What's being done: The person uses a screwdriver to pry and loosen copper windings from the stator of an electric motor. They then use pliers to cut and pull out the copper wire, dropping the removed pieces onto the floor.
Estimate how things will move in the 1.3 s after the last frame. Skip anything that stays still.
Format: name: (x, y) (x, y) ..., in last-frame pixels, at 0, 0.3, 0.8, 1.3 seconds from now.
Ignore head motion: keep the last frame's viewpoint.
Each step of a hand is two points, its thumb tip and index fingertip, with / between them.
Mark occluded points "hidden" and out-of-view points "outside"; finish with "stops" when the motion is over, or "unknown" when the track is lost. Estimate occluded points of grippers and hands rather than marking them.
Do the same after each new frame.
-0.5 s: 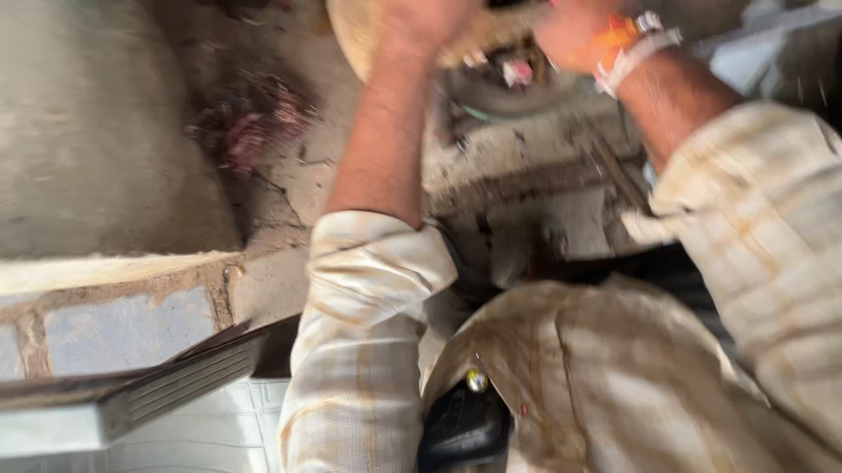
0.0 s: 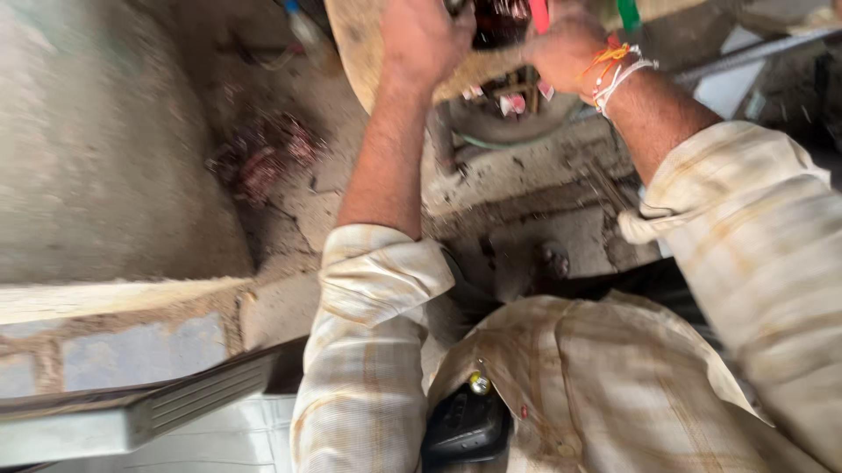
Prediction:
red-handled pliers: (539, 16) (544, 98) (613, 254) (598, 236)
left hand: (469, 1)/outside (454, 45)/outside (414, 133)/(367, 102) (377, 109)/(354, 95)
right hand: (515, 40)/(522, 42) (539, 129)/(538, 132) (610, 271)/(621, 285) (605, 261)/(588, 239)

